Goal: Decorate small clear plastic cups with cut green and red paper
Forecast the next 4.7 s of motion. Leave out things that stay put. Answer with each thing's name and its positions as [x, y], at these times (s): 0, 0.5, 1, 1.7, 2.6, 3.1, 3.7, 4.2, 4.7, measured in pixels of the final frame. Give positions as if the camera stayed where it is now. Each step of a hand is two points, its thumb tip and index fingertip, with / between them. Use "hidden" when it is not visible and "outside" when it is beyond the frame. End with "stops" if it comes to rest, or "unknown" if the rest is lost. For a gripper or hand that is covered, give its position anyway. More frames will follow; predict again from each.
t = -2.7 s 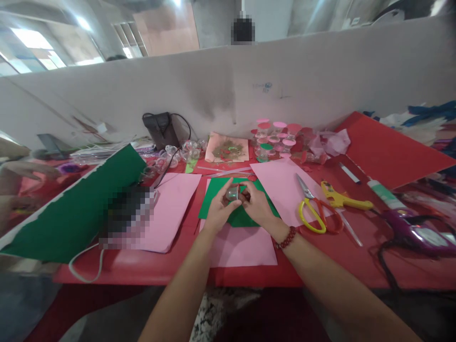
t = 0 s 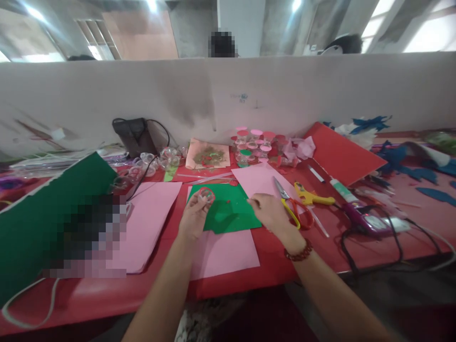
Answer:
scissors with yellow and red handles: [288, 201] [286, 203] [263, 186] [236, 208] stops
left hand: [207, 197]/[202, 195] [208, 198]/[203, 194] [207, 199]/[202, 196] [209, 203]/[206, 196] [218, 206]/[211, 199] stops
right hand: [252, 201]/[252, 206] [288, 209]/[291, 203] [253, 200]/[259, 183] [235, 221]/[238, 201] [239, 217]/[236, 203] stops

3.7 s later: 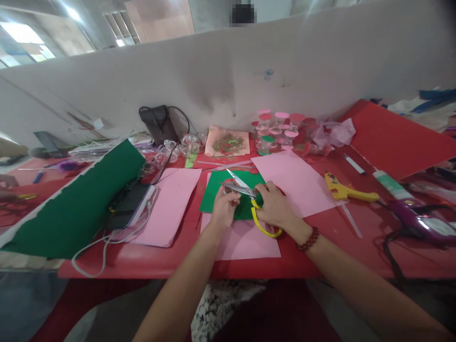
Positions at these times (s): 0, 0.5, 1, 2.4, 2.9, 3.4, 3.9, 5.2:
scissors with yellow and red handles: [255, 198] [254, 196] [255, 197] [254, 197] [255, 198] [254, 197] [264, 189] [278, 185]
left hand: [240, 195]/[233, 187] [237, 193]/[229, 187] [237, 194]/[231, 186] [237, 195]/[231, 187] [240, 196]/[232, 189] [239, 197]/[231, 189] [233, 196]/[227, 185] [232, 182]/[236, 183]
right hand: [257, 206]/[256, 193] [256, 205]/[255, 191] [258, 207]/[256, 192] [258, 207]/[256, 192] [257, 207]/[255, 193] [258, 204]/[257, 189] [266, 197]/[266, 183] [249, 188]/[243, 181]

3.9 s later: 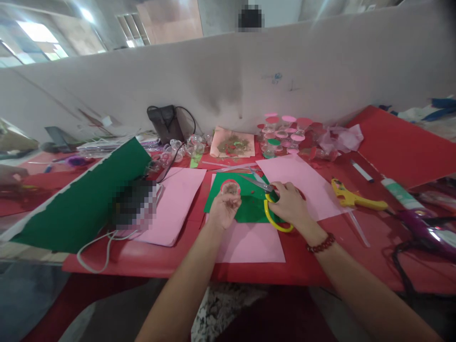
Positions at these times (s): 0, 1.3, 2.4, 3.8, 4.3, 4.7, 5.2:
small clear plastic cup with red rim: [230, 190] [241, 193] [249, 195] [249, 196] [250, 198] [247, 196] [243, 196]
scissors with yellow and red handles: [269, 192] [291, 189] stops
left hand: [238, 199]/[232, 187] [237, 184]/[241, 185] [253, 196]/[250, 190] [251, 197]/[249, 190] [254, 200]/[252, 192] [246, 192]/[249, 189] [238, 192]/[243, 190]
right hand: [271, 201]/[271, 186] [254, 191]/[248, 184] [256, 190]/[252, 183] [254, 191]/[254, 180] [258, 193]/[255, 180] [255, 193]/[255, 180] [260, 189]/[257, 180]

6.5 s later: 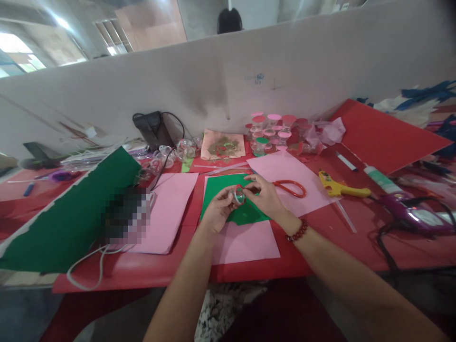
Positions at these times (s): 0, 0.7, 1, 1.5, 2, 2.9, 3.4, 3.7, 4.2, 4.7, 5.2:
small clear plastic cup with red rim: [238, 197] [238, 197] [238, 197] [229, 190] [223, 187] [226, 186] [227, 191] stops
yellow hot glue gun: [334, 187] [334, 187] [334, 187] [334, 187] [331, 186] [256, 182] [252, 190] stops
left hand: [235, 194]/[237, 188] [238, 198]/[239, 190] [237, 196]/[239, 189] [227, 190]/[227, 183] [220, 187]/[221, 183] [219, 187]/[222, 184] [223, 189]/[224, 181] [223, 189]/[226, 184] stops
right hand: [244, 191]/[243, 181] [246, 192]/[243, 181] [248, 192]/[246, 179] [297, 179]/[288, 173] [346, 192]/[336, 182] [253, 191]/[249, 196] [246, 198]/[250, 204] [246, 198]/[252, 206] [246, 199]/[252, 207] [247, 196]/[254, 204] [247, 194]/[253, 202]

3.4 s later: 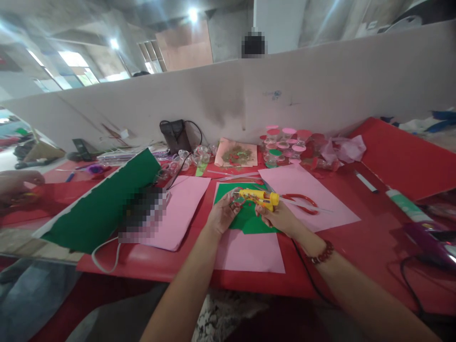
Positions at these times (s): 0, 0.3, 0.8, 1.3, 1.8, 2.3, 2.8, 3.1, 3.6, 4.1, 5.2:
small clear plastic cup with red rim: [237, 198] [237, 198] [237, 198] [238, 198] [238, 198] [237, 198] [236, 197] [236, 195] [234, 193] [230, 190] [228, 189]
left hand: [233, 195]/[235, 187] [233, 195]/[237, 190] [233, 196]/[236, 190] [234, 195]/[236, 191] [234, 195]/[236, 191] [234, 196]/[237, 190] [233, 195]/[236, 190] [233, 194]/[233, 189] [231, 194]/[231, 188] [229, 194]/[223, 187] [227, 195]/[220, 187]

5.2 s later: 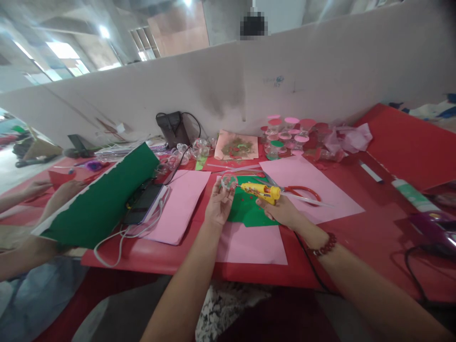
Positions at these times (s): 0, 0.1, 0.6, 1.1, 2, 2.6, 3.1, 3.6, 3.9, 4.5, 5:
yellow hot glue gun: [263, 192] [263, 191] [266, 189] [267, 188] [265, 190] [272, 184] [261, 195] [253, 207] stops
right hand: [254, 200]/[258, 204] [255, 199]/[257, 202] [257, 195]/[260, 199] [258, 194]/[260, 197] [256, 196]/[259, 200] [267, 190]/[268, 201] [254, 206]/[262, 209] [258, 213]/[259, 215] [256, 215]/[257, 215] [260, 214]/[256, 213] [260, 214]/[256, 213]

